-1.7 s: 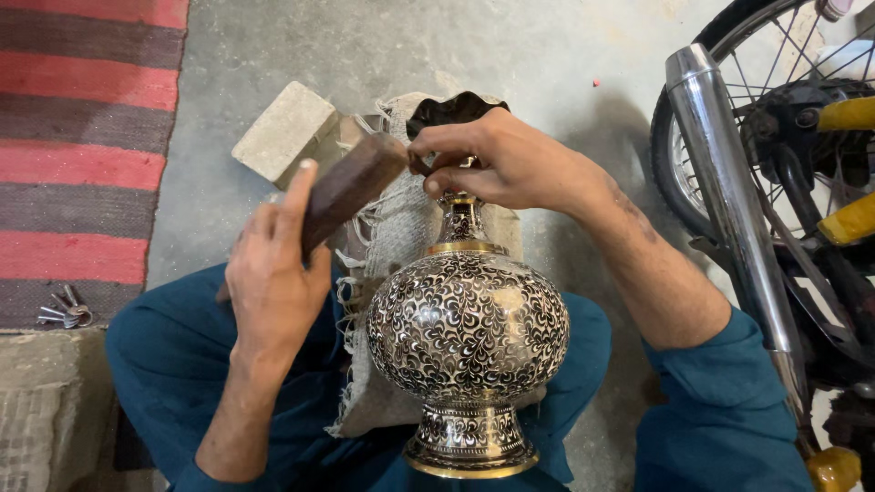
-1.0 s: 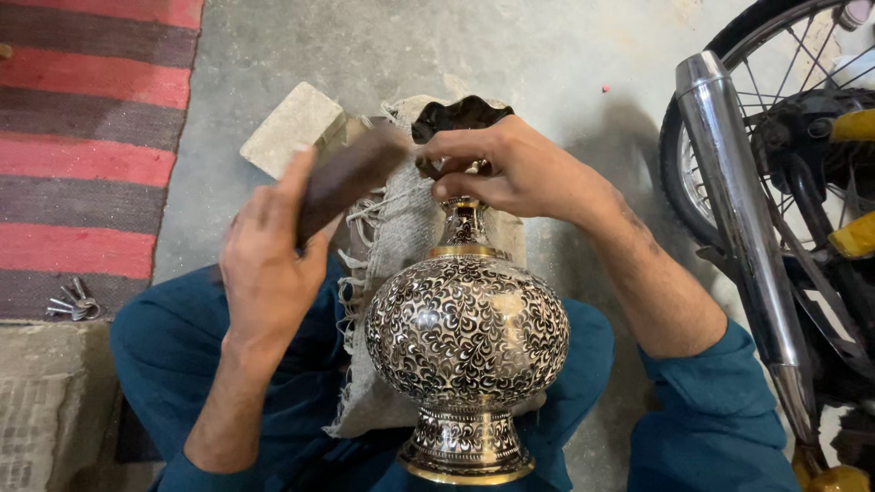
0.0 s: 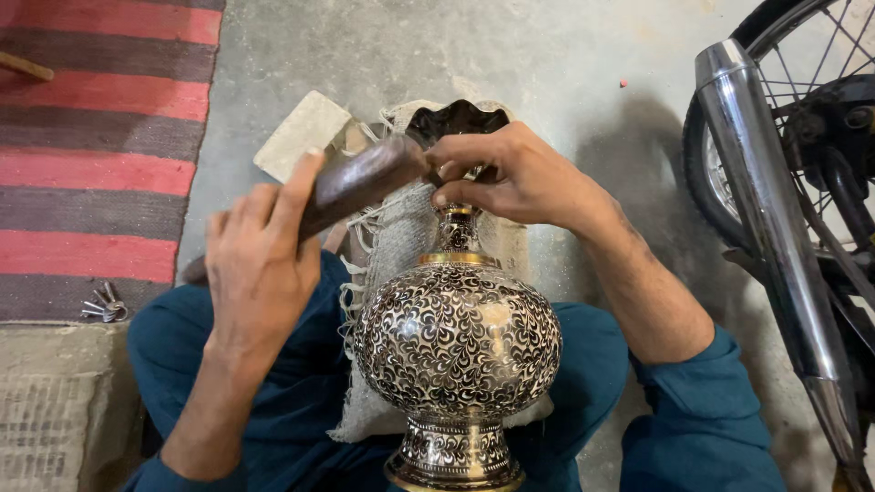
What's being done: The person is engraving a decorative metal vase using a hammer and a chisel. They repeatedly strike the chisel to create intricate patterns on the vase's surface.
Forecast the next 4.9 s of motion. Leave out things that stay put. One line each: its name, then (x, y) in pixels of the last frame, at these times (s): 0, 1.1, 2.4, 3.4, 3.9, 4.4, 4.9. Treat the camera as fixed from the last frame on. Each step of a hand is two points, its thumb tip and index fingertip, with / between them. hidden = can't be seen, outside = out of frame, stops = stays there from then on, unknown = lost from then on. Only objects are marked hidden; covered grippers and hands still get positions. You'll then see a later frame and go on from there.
dark wooden mallet stick: (317, 205) (333, 184) (383, 157) (447, 148) (431, 140) (428, 139) (292, 355)
small metal chisel: (433, 176) (453, 173) (472, 182) (479, 186) (491, 186) (502, 186) (620, 244)
left hand: (315, 230)/(300, 152) (311, 205)/(334, 121) (345, 173)/(415, 98) (399, 174)/(472, 78) (399, 143)/(478, 96) (389, 136)/(476, 89) (313, 367)/(314, 312)
right hand: (436, 198)/(422, 169) (452, 195)/(439, 166) (470, 199)/(461, 174) (475, 201)/(469, 178) (477, 200)/(477, 184) (491, 193)/(496, 173) (605, 252)/(610, 236)

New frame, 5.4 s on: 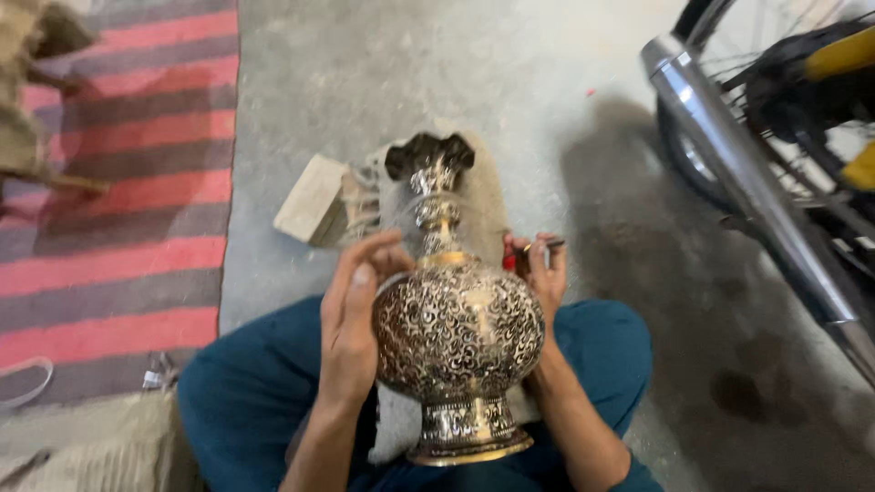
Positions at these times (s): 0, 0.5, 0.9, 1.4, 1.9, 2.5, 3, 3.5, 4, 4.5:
dark wooden mallet stick: (320, 398) (315, 420) (350, 374) (306, 289) (306, 228) (314, 216) (316, 219) (315, 199) (328, 201) (331, 199)
small metal chisel: (543, 246) (564, 203) (425, 178) (405, 181) (403, 184) (406, 187) (414, 187) (418, 184) (424, 185) (431, 190)
left hand: (355, 270)/(388, 240) (351, 294)/(369, 279) (367, 405)/(357, 371) (338, 321)/(316, 292) (327, 263)/(287, 206) (325, 263)/(306, 189) (314, 255)/(307, 182) (316, 241)/(289, 163) (310, 251)/(308, 170) (306, 220)/(329, 150)
right hand: (539, 237)/(541, 230) (559, 210)/(555, 188) (430, 200)/(414, 176) (412, 203)/(397, 179) (413, 202)/(393, 180) (413, 205)/(398, 182) (415, 205)/(400, 185) (422, 202)/(409, 175) (428, 206)/(417, 178) (438, 207)/(425, 187)

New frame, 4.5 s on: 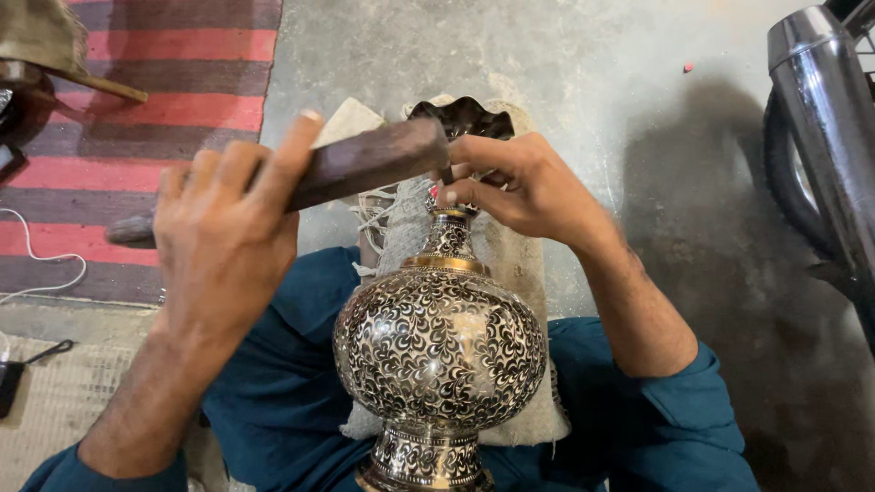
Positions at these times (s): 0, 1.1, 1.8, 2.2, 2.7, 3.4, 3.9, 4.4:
dark wooden mallet stick: (304, 180) (316, 167) (352, 157) (339, 146) (401, 135) (310, 350) (225, 412) (225, 412)
small metal chisel: (447, 175) (467, 177) hidden hidden hidden (618, 247) (561, 255) (523, 182)
left hand: (286, 193)/(311, 115) (289, 172)/(344, 104) (335, 181)/(384, 79) (341, 139)/(419, 77) (383, 166)/(451, 55) (330, 371)/(326, 311) (342, 275)/(380, 238) (335, 289)/(349, 273)
right hand: (452, 197)/(440, 170) (462, 189)/(449, 167) (466, 201)/(460, 182) (475, 197)/(468, 177) (477, 202)/(476, 184) (600, 255)/(608, 239) (565, 246)/(550, 242) (487, 178)/(505, 164)

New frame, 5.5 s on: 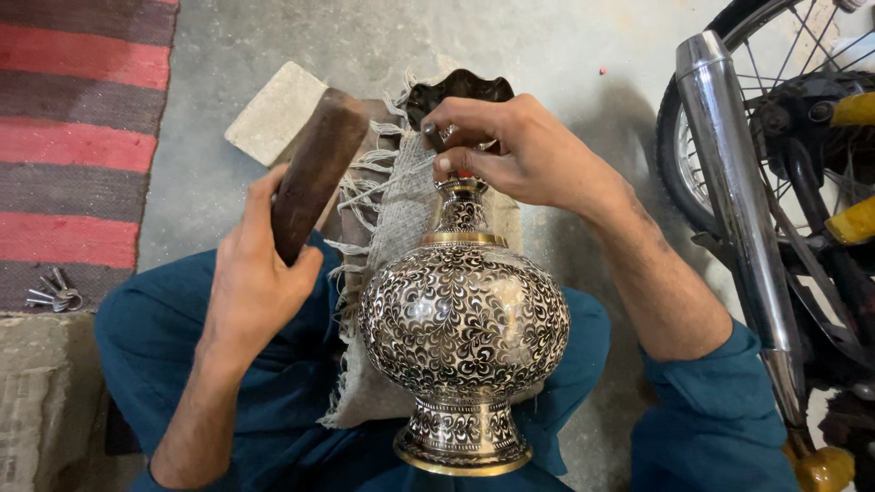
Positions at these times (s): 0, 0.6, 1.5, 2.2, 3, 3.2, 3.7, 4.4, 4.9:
dark wooden mallet stick: (308, 191) (327, 165) (335, 163) (342, 149) (366, 143) (407, 132) (402, 121) (421, 110) (475, 84)
small metal chisel: (436, 141) (432, 145) (441, 142) (449, 139) (465, 144) (468, 142) (468, 148) (480, 147) (488, 148)
left hand: (307, 243)/(281, 163) (322, 202)/(296, 113) (306, 207)/(305, 114) (296, 194)/(307, 94) (306, 185)/(336, 92) (332, 172)/(361, 64) (330, 142)/(392, 54) (335, 132)/(422, 41) (372, 127)/(460, 35)
right hand: (440, 163)/(425, 127) (441, 165)/(425, 132) (445, 164)/(432, 134) (451, 164)/(444, 132) (461, 169)/(453, 132) (466, 167)/(459, 133) (465, 166)/(460, 142) (473, 164)/(471, 146) (481, 165)/(479, 141)

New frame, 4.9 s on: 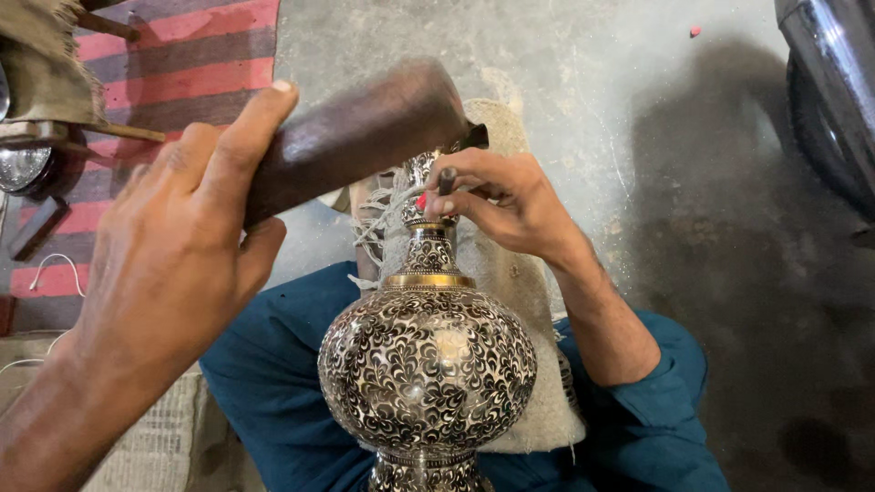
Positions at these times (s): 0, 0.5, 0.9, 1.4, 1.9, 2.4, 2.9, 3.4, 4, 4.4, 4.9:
dark wooden mallet stick: (294, 161) (290, 175) (324, 144) (274, 194) (322, 348) (282, 403) (282, 403) (335, 352) (271, 270) (224, 252) (236, 234)
small metal chisel: (446, 183) (453, 187) (460, 185) (525, 149) (591, 247) (575, 246) (513, 220) (361, 200) stops
left hand: (259, 206)/(300, 109) (277, 197)/(313, 96) (279, 181)/(335, 86) (251, 238)/(276, 149) (344, 366)/(339, 311) (303, 300)/(325, 277) (333, 329)/(353, 316) (342, 387)/(333, 352) (295, 305)/(256, 250) (270, 281)/(204, 219) (272, 273)/(237, 204)
right hand: (444, 202)/(431, 179) (451, 204)/(442, 187) (454, 201)/(447, 181) (514, 151)/(512, 140) (583, 250)/(583, 234) (579, 239)/(561, 245) (508, 224)/(510, 206) (370, 224)/(351, 190) (368, 217)/(347, 188) (368, 214)/(341, 189) (370, 222)/(352, 192)

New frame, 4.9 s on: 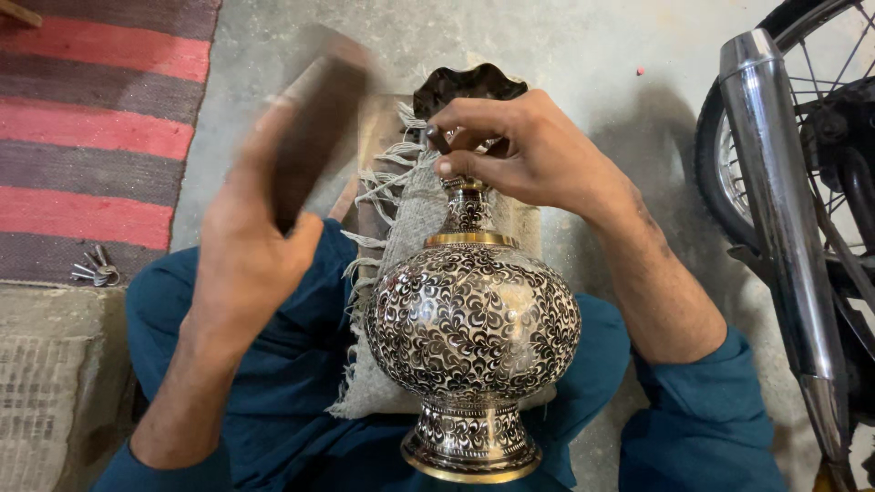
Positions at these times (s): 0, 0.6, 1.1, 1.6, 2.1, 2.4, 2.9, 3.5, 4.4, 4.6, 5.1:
dark wooden mallet stick: (308, 148) (326, 149) (337, 117) (350, 136) (354, 128) (331, 134) (316, 347) (308, 378) stops
small metal chisel: (439, 141) (444, 136) (454, 134) (462, 136) (472, 135) (513, 122) (614, 250) (559, 439) hidden hidden hidden
engraved black and brass vase: (473, 306) (473, 306) (473, 306) (473, 306) (473, 306) (473, 306) (473, 306) (473, 306) outside stops
left hand: (302, 206)/(301, 113) (304, 196)/(289, 97) (317, 178)/(285, 69) (288, 177)/(325, 85) (291, 140)/(340, 69) (268, 172)/(305, 79) (321, 376)/(318, 310) (420, 142)/(407, 80) (477, 294)/(467, 279) (471, 306)/(469, 290) (418, 356)/(411, 349)
right hand: (444, 166)/(431, 129) (447, 161)/(434, 124) (454, 160)/(449, 123) (464, 162)/(455, 123) (471, 161)/(463, 120) (506, 137)/(504, 111) (607, 248)/(608, 242) (537, 438)/(541, 403) outside outside outside

